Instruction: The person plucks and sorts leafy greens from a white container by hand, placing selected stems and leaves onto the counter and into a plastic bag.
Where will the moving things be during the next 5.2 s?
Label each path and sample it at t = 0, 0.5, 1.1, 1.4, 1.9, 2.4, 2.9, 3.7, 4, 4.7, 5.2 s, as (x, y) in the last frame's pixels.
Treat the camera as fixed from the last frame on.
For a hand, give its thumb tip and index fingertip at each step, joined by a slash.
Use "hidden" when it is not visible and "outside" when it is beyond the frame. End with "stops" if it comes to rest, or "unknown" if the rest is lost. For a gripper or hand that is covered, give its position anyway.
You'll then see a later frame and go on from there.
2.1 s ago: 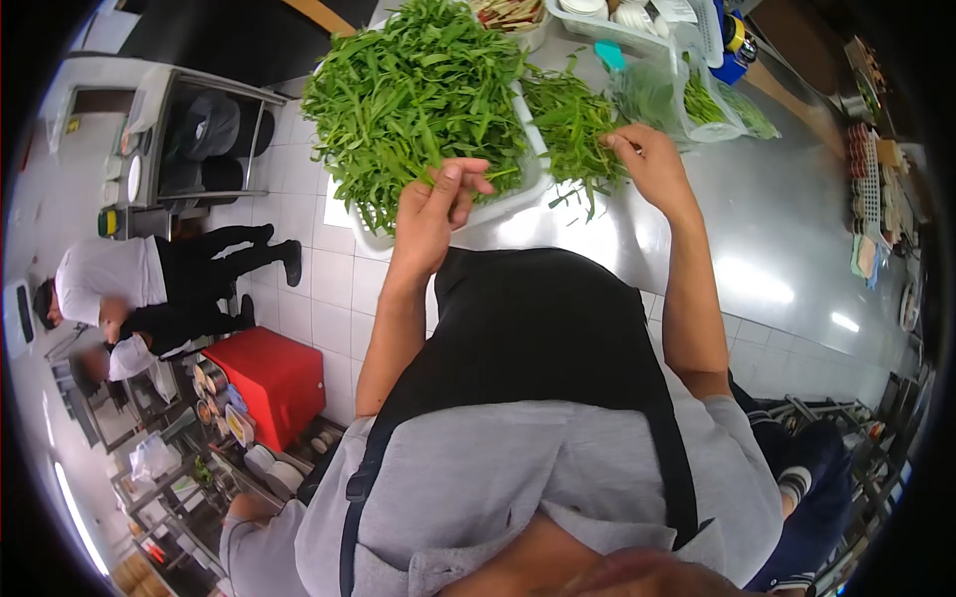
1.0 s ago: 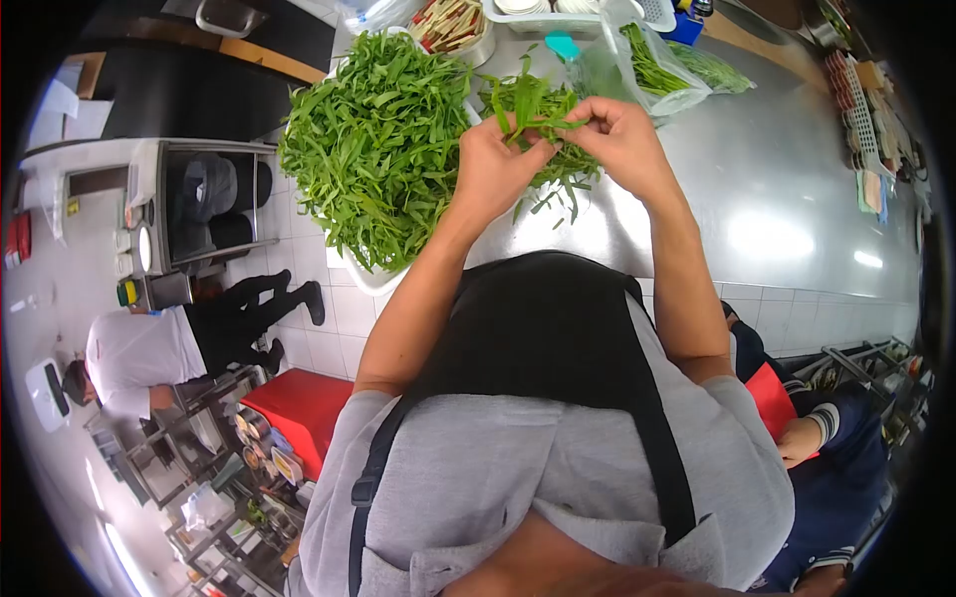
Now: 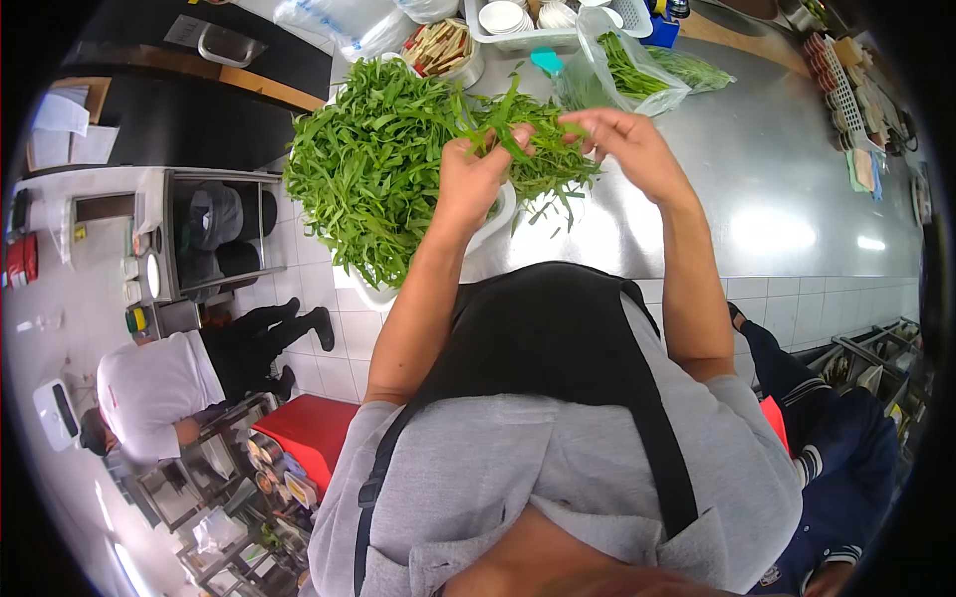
small bunch of leafy green stems: (503, 125) (479, 135) (469, 137) (469, 133) (489, 129) (673, 72) (634, 64) hidden hidden hidden hidden
left hand: (525, 137)/(527, 140) (500, 136)/(507, 132) (484, 134)/(491, 131) (490, 134)/(494, 134) (481, 122)/(515, 101) (558, 115)/(558, 81) (596, 46)/(579, 26) (567, 76)/(566, 29) (438, 193)/(435, 162) (405, 244)/(405, 241) (457, 214)/(460, 197)
right hand: (578, 127)/(567, 125) (551, 140)/(552, 134) (568, 150)/(571, 144) (552, 151)/(550, 124) (528, 148)/(523, 140) (643, 99)/(637, 89) (662, 83)/(666, 75) (706, 65)/(689, 48) (649, 219)/(637, 203) (457, 208)/(458, 209) (481, 165)/(492, 162)

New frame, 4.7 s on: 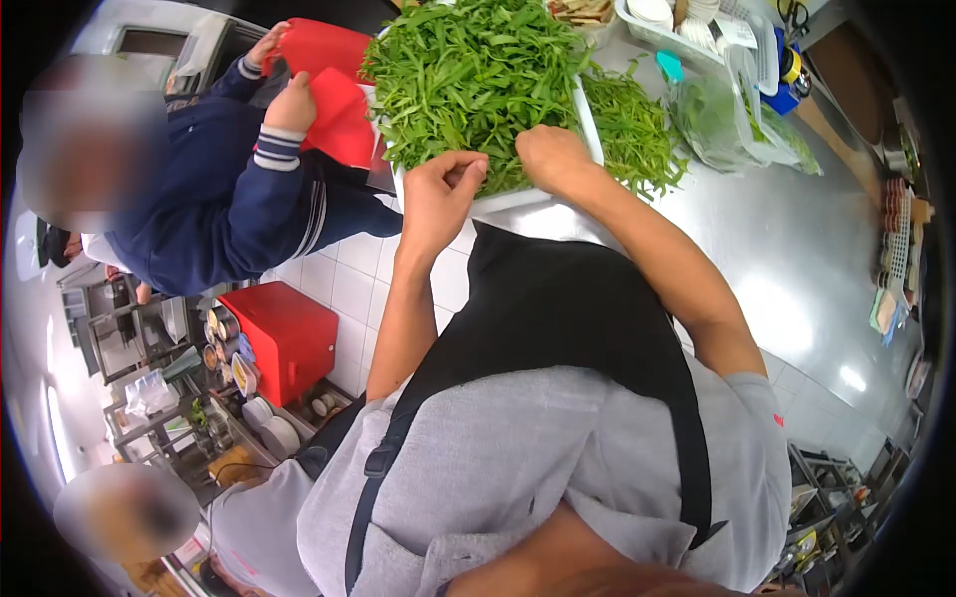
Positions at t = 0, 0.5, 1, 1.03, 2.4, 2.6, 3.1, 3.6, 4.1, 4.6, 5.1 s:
small bunch of leafy green stems: hidden (582, 139) (589, 118) (586, 116) (461, 99) (416, 138) (392, 175) (439, 177) (447, 169) (439, 165) (427, 152)
left hand: (480, 166)/(480, 163) (563, 160)/(568, 145) (581, 116)/(586, 113) (580, 117)/(585, 114) (439, 94)/(446, 91) (402, 132)/(409, 128) (390, 169)/(394, 168) (443, 171)/(448, 171) (454, 169)/(459, 169) (451, 167)/(455, 169) (430, 154)/(441, 157)
right hand: (539, 155)/(537, 157) (603, 126)/(609, 128) (628, 138)/(620, 127) (625, 141)/(618, 128) (656, 147)/(659, 130) (574, 153)/(570, 146) (524, 173)/(521, 161) (512, 177)/(515, 165) (516, 167)/(519, 155) (514, 157)/(515, 149) (556, 115)/(552, 105)

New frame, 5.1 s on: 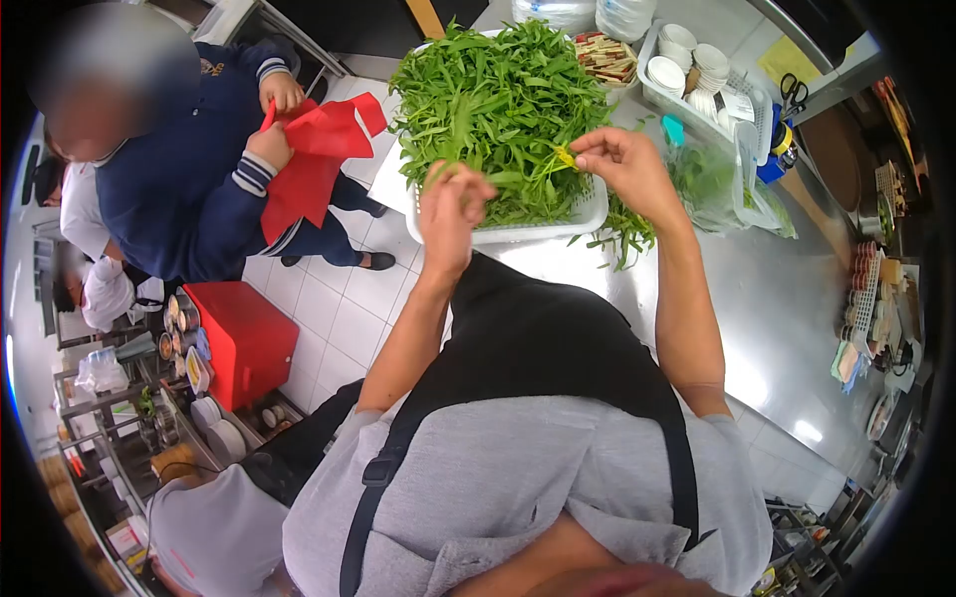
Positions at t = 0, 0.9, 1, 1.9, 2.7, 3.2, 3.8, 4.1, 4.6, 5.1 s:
small bunch of leafy green stems: (460, 173) (570, 151) (572, 150) (532, 159) (466, 163) (543, 168) (535, 168) (557, 171) (701, 155) (746, 177)
left hand: (463, 176)/(472, 180) (598, 166)/(595, 166) (595, 164)/(592, 166) (538, 170)/(546, 161) (465, 165)/(479, 158) (554, 182)/(560, 181) (523, 168)/(548, 166) (543, 167)/(565, 166) (671, 159)/(681, 152) (741, 151)/(734, 130)
right hand: (581, 161)/(578, 152) (623, 174)/(618, 165) (619, 180)/(615, 173) (666, 168)/(649, 161) (592, 170)/(591, 166) (592, 166)/(587, 161) (586, 177)/(583, 172) (570, 187)/(568, 183) (697, 189)/(695, 178) (758, 203)/(755, 201)

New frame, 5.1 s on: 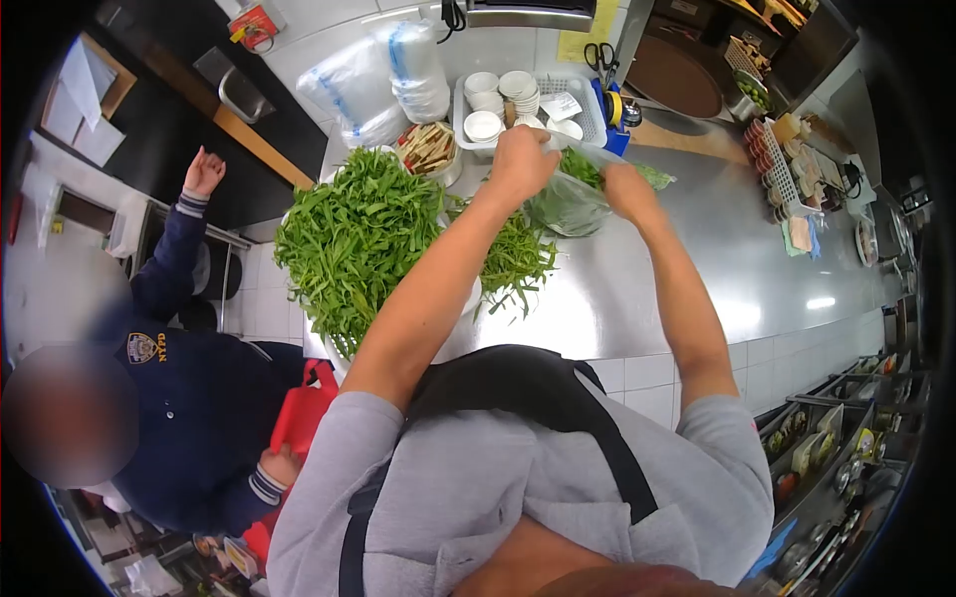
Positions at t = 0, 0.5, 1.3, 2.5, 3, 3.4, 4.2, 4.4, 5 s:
small bunch of leafy green stems: hidden hidden hidden hidden hidden (422, 261) (411, 265) (401, 285) (458, 253)
left hand: (557, 156)/(544, 142) (561, 179)/(560, 137) (342, 342)/(356, 343) (301, 441)/(309, 440) (394, 357)/(393, 355) (369, 350)/(369, 350) (350, 319)/(356, 317) (350, 316)/(360, 311) (415, 290)/(424, 288)
right hand: (608, 183)/(606, 182) (574, 180)/(570, 174) (421, 299)/(427, 294) (405, 307)/(410, 303) (406, 304)/(409, 301) (409, 275)/(414, 273) (403, 280)/(401, 280) (398, 294)/(391, 291) (443, 269)/(438, 265)

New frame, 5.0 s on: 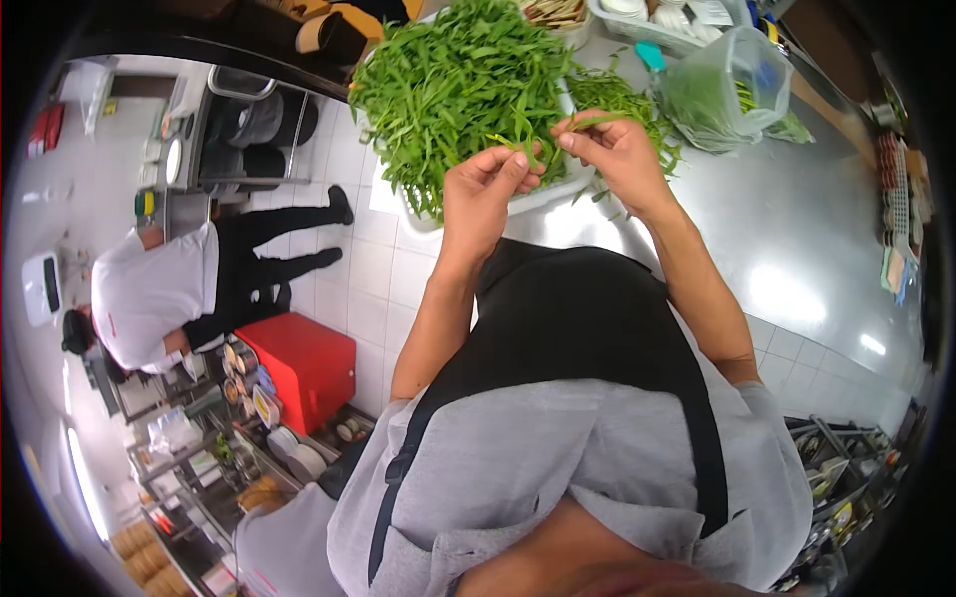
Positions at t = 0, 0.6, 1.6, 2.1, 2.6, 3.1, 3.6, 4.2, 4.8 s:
small bunch of leafy green stems: (586, 124) (648, 140) (715, 143) (709, 156) (740, 157) (782, 151) hidden hidden hidden
left hand: (524, 154)/(534, 154) (631, 142)/(630, 146) (652, 150)/(667, 111) (671, 166)/(680, 147) (631, 148)/(638, 127) (711, 111)/(713, 101) (496, 124)/(498, 118) (373, 202)/(399, 190) (383, 199)/(405, 191)
right hand: (563, 137)/(556, 131) (646, 144)/(639, 132) (724, 148)/(717, 133) (711, 159)/(701, 146) (741, 160)/(734, 153) (777, 144)/(776, 141) (807, 155)/(810, 138) (494, 200)/(512, 184) (536, 180)/(527, 168)

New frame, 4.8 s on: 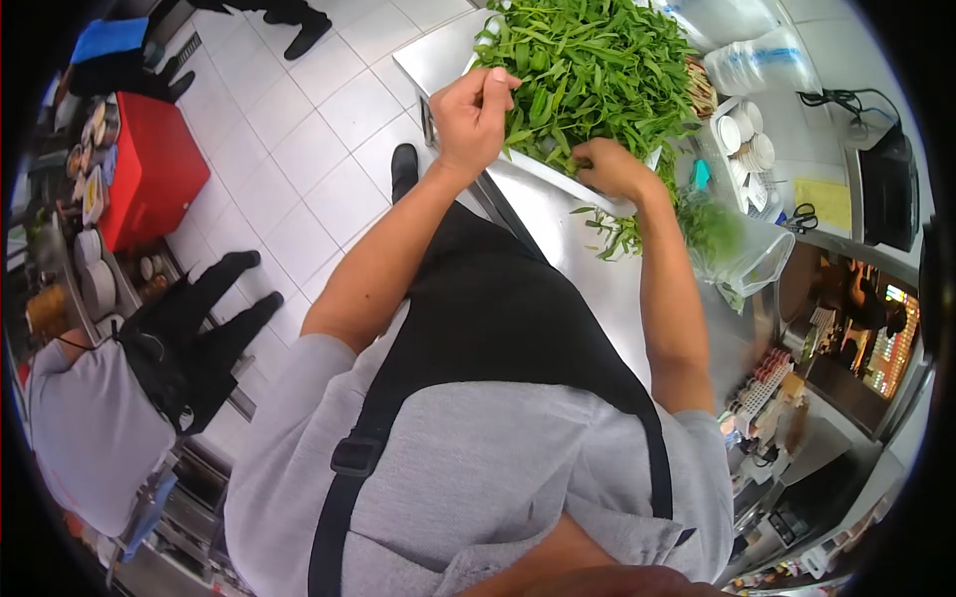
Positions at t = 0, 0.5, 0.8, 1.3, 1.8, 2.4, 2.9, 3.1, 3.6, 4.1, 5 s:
leafy green sprig: hidden (678, 179) (684, 206) hidden hidden hidden hidden hidden hidden hidden hidden
left hand: (499, 70)/(514, 84) (514, 78)/(523, 88) (526, 82)/(531, 94) (537, 89)/(535, 101) (546, 93)/(540, 102) (550, 96)/(544, 106) (547, 93)/(543, 103) (676, 202)/(657, 208) (690, 233)/(683, 240) (689, 249)/(685, 246) (689, 238)/(683, 239)
right hand: (583, 177)/(576, 160) (696, 194)/(698, 176) (697, 235)/(700, 205) (676, 236)/(685, 225) (682, 226)/(684, 223) (688, 226)/(683, 226) (690, 223)/(688, 221) (705, 234)/(705, 230) (689, 247)/(690, 236) (695, 257)/(700, 245) (692, 255)/(691, 256)

